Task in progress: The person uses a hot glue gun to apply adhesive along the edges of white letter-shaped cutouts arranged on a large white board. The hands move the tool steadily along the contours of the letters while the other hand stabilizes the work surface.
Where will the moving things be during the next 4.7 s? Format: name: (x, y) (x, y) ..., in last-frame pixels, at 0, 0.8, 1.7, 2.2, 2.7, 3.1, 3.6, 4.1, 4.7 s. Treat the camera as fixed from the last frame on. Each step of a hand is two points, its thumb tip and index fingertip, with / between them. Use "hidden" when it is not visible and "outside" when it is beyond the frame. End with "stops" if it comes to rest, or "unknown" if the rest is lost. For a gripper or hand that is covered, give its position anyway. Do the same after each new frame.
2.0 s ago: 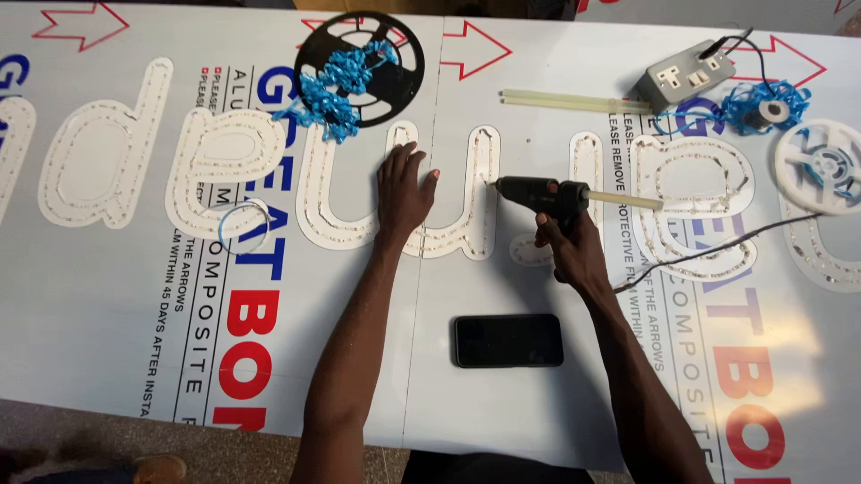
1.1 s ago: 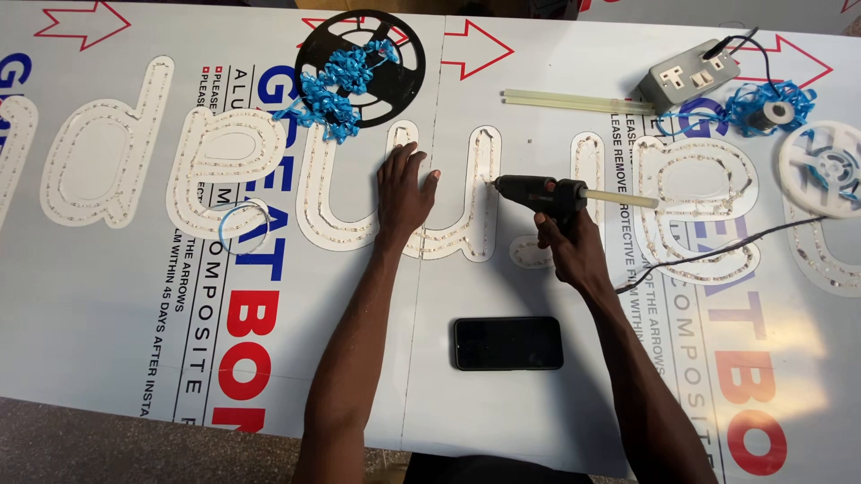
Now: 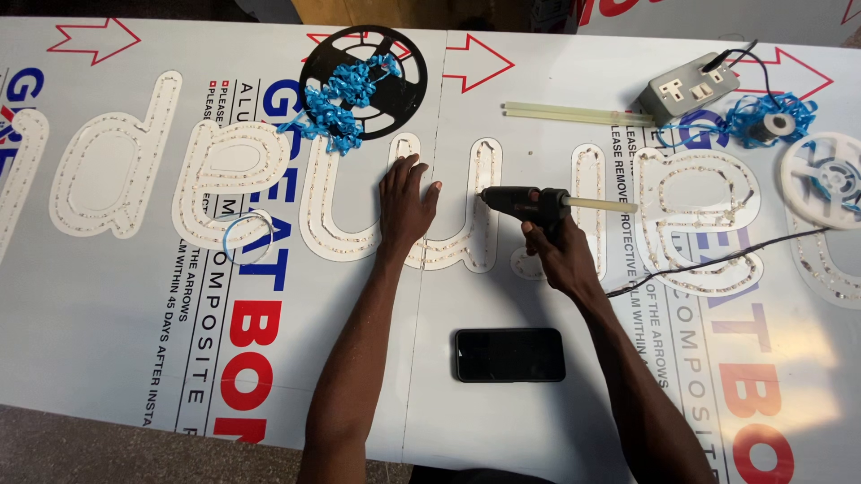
black hot glue gun: (530, 204) (538, 213) (529, 244) (528, 242) (533, 244) (546, 257) (546, 264) (536, 264) (533, 269)
right hand: (522, 221)/(535, 228) (526, 229)/(541, 232) (526, 265)/(534, 269) (522, 260)/(532, 265) (533, 260)/(540, 264) (542, 273)/(548, 276) (543, 284)/(554, 287) (529, 285)/(537, 283) (532, 289)/(537, 292)

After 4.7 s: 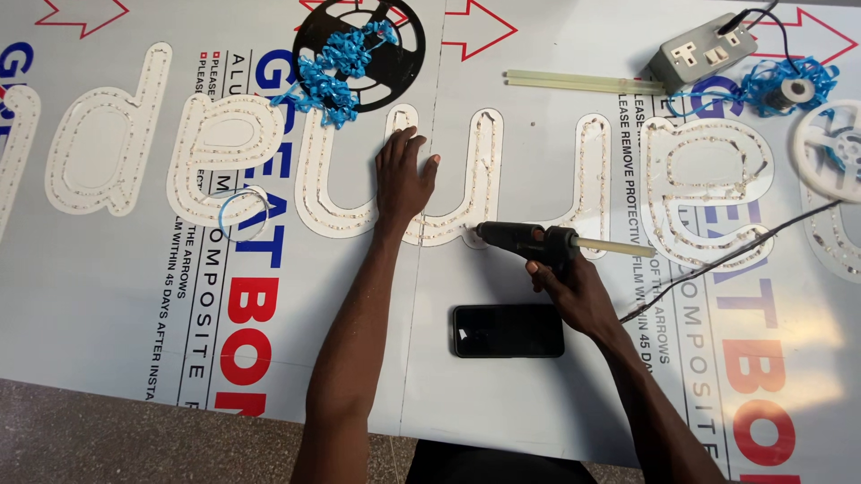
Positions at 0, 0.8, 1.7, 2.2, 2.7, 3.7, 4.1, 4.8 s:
black hot glue gun: (531, 242) (549, 234) (494, 231) (480, 228) (480, 228) (470, 236) (465, 239) (460, 200)
left hand: (437, 156)/(425, 141) (441, 163)/(427, 142) (400, 181)/(391, 168) (400, 180)/(390, 167) (400, 181)/(390, 168) (399, 179)/(389, 167) (399, 178)/(390, 166) (403, 194)/(391, 174)
right hand: (530, 262)/(536, 265) (542, 254)/(553, 251) (494, 248)/(504, 257) (474, 246)/(490, 252) (481, 246)/(493, 249) (468, 254)/(482, 257) (461, 261)/(476, 262) (461, 228)/(472, 216)

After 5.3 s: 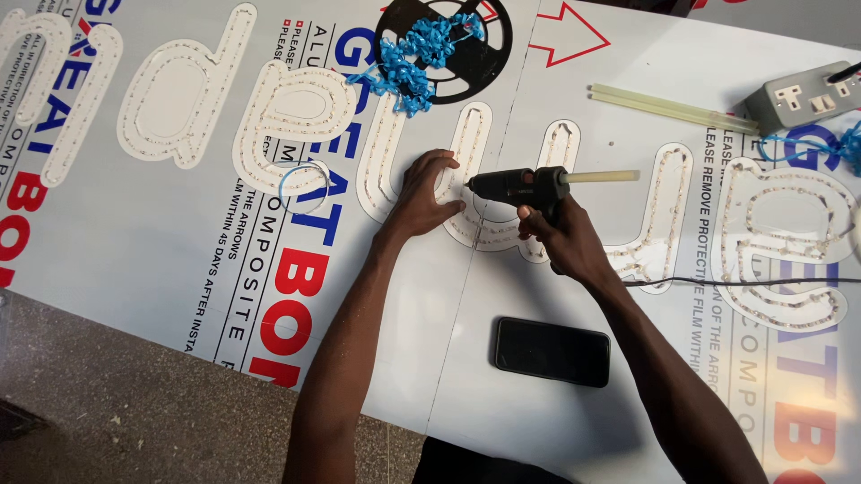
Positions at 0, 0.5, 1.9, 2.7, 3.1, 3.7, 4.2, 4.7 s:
black hot glue gun: (522, 187) (514, 186) (535, 122) (529, 126) (533, 124) (520, 123) stops
left hand: (464, 207)/(459, 170) (447, 191)/(452, 169) (428, 134)/(437, 112) (441, 139)/(442, 125) (443, 140)/(442, 134) (447, 140)/(453, 130) stops
right hand: (514, 206)/(528, 210) (508, 202)/(524, 210) (530, 136)/(541, 147) (519, 140)/(535, 148) (525, 140)/(534, 139) (515, 138)/(526, 142) stops

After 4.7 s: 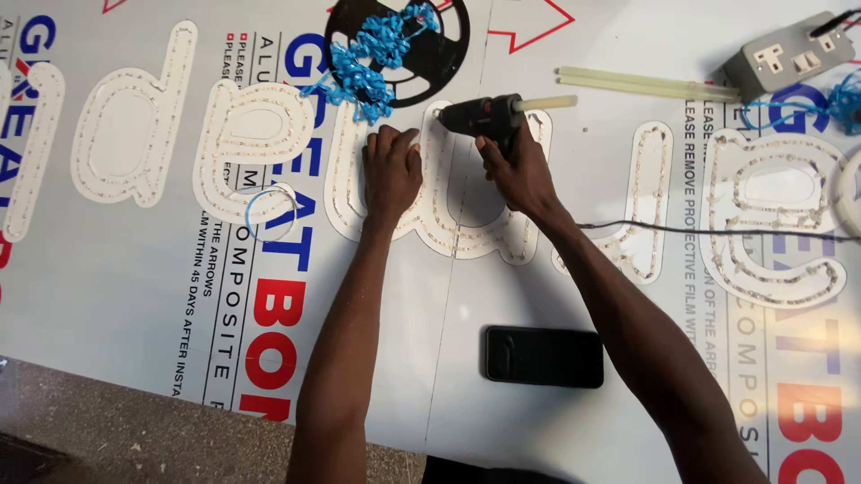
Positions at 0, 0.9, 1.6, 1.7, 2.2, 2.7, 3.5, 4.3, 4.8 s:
black hot glue gun: (484, 118) (507, 137) (474, 208) (470, 209) (462, 212) (460, 214) (465, 227) stops
left hand: (415, 145)/(417, 134) (413, 147)/(413, 143) (406, 208)/(385, 180) (406, 207)/(386, 180) (384, 199)/(382, 184) stops
right hand: (475, 135)/(491, 136) (492, 167)/(509, 151) (470, 226)/(478, 227) (468, 230)/(478, 232) (459, 237)/(475, 239) (455, 236)/(473, 238) (459, 251)/(478, 247) (450, 253)/(471, 256) (458, 252)/(477, 258)

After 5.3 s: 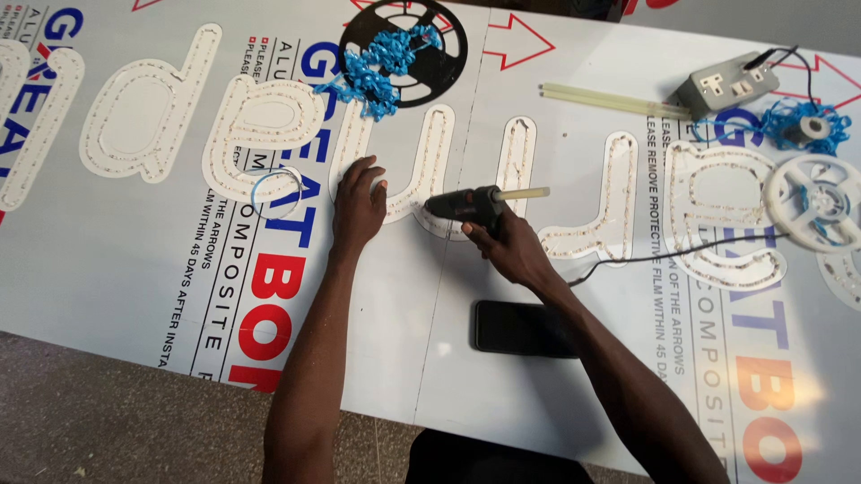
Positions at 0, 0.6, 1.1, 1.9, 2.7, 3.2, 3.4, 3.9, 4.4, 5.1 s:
black hot glue gun: (468, 206) (474, 206) (458, 187) (414, 195) (402, 193) (392, 190) (388, 193) (384, 196) (390, 191) (458, 189)
left hand: (382, 180)/(383, 170) (381, 182)/(383, 171) (351, 187)/(338, 173) (363, 192)/(341, 170) (345, 185)/(340, 180) (331, 183)/(336, 175) (331, 184)/(335, 179) (334, 185)/(335, 181) (327, 187)/(334, 181) (329, 180)/(325, 172)
right hand: (460, 220)/(480, 230) (475, 229)/(499, 233) (454, 216)/(464, 206) (405, 213)/(429, 218) (391, 210)/(415, 209) (389, 207)/(402, 209) (386, 209)/(400, 214) (374, 212)/(395, 215) (383, 208)/(402, 213) (450, 211)/(455, 198)

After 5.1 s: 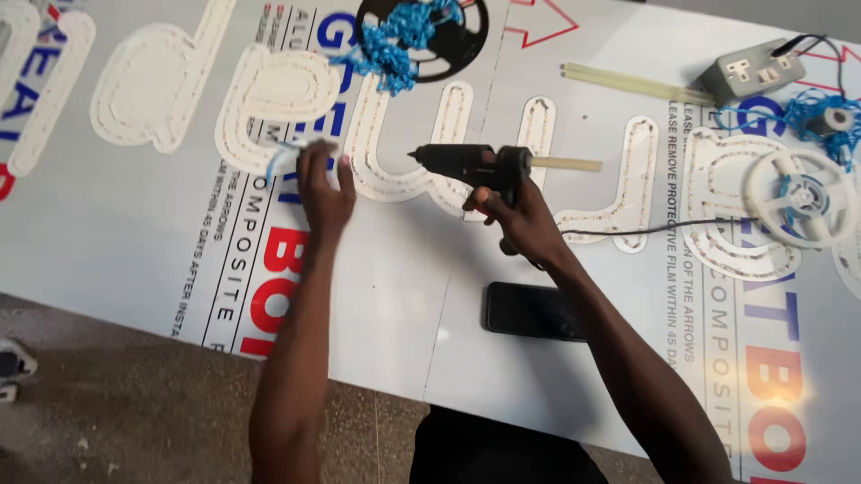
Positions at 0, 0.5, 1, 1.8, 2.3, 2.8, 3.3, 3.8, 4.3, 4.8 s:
black hot glue gun: (478, 165) (555, 162) (508, 161) (409, 166) (410, 146) (412, 171) (407, 162) (405, 163) (392, 151) (388, 148)
black smartphone: (535, 312) (548, 310) (442, 276) (335, 240) stops
loop of blue and white wire: (287, 167) (287, 167) (287, 167) (302, 178) (308, 185) (299, 195) (296, 186) (291, 181) (287, 180) (287, 174)
left hand: (344, 155)/(339, 146) (540, 353)/(560, 285) (434, 303)/(438, 245) (352, 192)/(346, 177) (360, 157)/(354, 150) (361, 153)/(357, 134) (350, 158)/(352, 138) (346, 148)/(350, 133) (347, 130)/(350, 116) (351, 107)/(338, 80)
right hand: (469, 187)/(474, 175) (552, 187)/(549, 172) (504, 186)/(500, 165) (404, 183)/(414, 186) (399, 163)/(409, 166) (404, 187)/(412, 191) (400, 180)/(408, 186) (394, 181)/(405, 190) (381, 171)/(393, 170) (382, 165)/(387, 177)

